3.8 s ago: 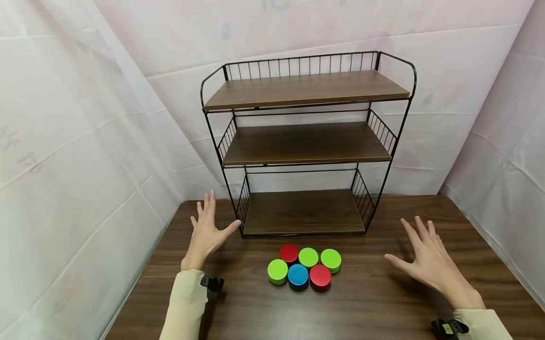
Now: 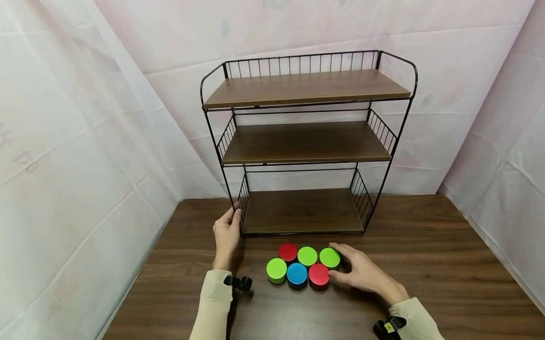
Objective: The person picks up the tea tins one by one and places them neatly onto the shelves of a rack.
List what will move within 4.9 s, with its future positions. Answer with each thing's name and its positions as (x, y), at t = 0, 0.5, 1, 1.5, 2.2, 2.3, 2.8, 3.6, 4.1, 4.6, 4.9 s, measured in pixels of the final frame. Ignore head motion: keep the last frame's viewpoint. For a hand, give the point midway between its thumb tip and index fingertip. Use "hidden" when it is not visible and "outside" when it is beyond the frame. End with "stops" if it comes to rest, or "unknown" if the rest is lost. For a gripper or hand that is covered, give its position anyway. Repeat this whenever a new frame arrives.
round green tea tin: (330, 259) (329, 259) (329, 259) (330, 259) (333, 257) (333, 257) (332, 247) (337, 224) (338, 216) stops
right hand: (321, 260) (322, 260) (323, 259) (323, 259) (327, 257) (327, 255) (325, 245) (332, 222) (333, 214) stops

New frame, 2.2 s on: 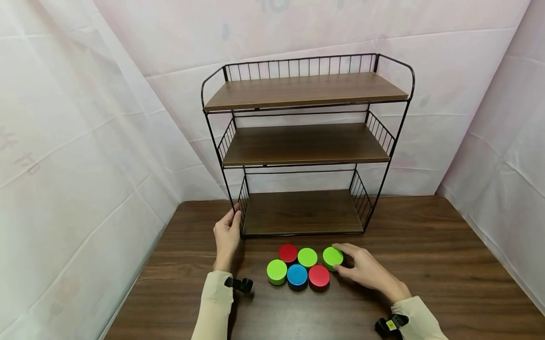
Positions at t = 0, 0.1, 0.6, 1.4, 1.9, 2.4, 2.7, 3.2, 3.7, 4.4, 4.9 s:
round green tea tin: (333, 258) (333, 257) (331, 248) (337, 225) (338, 216) stops
right hand: (326, 257) (327, 256) (325, 246) (332, 223) (333, 215) (332, 215) (332, 216) (333, 216) (335, 215) (324, 219) (312, 227)

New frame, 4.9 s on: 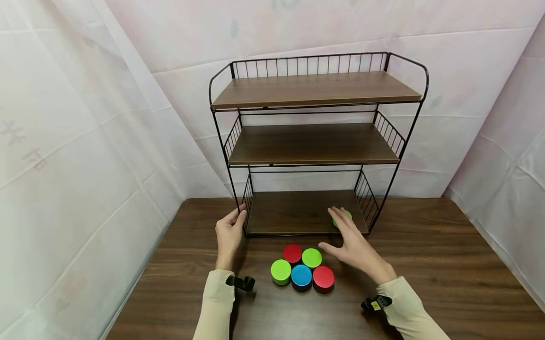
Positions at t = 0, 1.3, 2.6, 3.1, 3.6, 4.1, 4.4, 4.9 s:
round green tea tin: (312, 259) (312, 259) (312, 259) (312, 259) (312, 259) (311, 257) (312, 255) (311, 243)
right hand: (317, 227) (303, 250) (301, 257) (300, 259) (299, 258) (300, 257) (301, 254) (300, 241)

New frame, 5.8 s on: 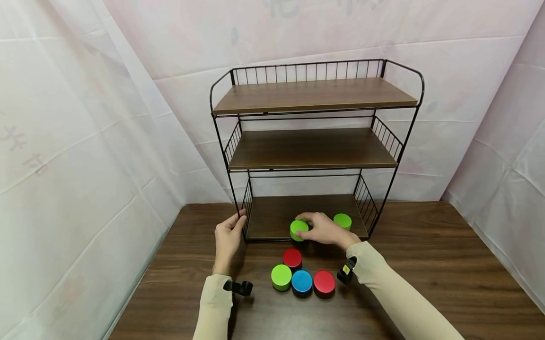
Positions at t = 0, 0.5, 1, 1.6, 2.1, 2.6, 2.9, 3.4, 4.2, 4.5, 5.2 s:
round green tea tin: (299, 230) (291, 227) (282, 225) (278, 218) (276, 219) stops
right hand: (289, 227) (280, 225) (271, 223) (267, 216) (265, 215) (265, 218) (264, 219) (269, 215) (290, 210) (297, 210) (314, 241)

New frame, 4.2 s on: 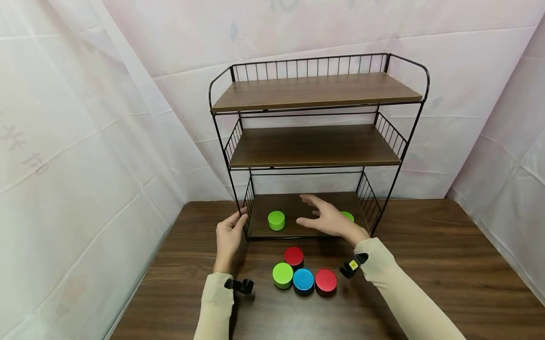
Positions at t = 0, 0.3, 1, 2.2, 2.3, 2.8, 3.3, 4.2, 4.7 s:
round red tea tin: (326, 282) (326, 282) (326, 282) (326, 282) (326, 282) (326, 282) (326, 282) (325, 281) (326, 271)
right hand: (292, 208) (298, 208) (316, 240) (323, 277) (322, 278) (320, 282) (318, 283) (318, 283) (318, 273)

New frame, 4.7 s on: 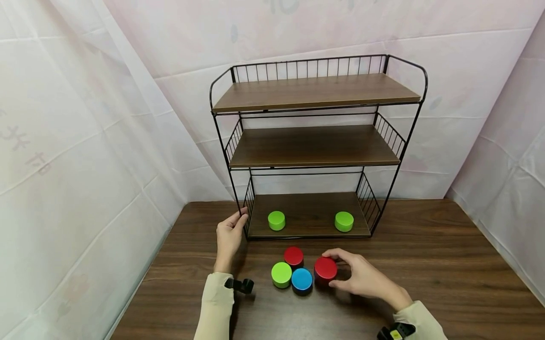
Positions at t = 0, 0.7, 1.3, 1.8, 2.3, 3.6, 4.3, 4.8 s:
round red tea tin: (325, 270) (328, 249) (330, 226) (335, 199) (344, 177) (353, 149) stops
right hand: (318, 272) (321, 251) (325, 228) (330, 201) (339, 179) (347, 150) (348, 144) (346, 144)

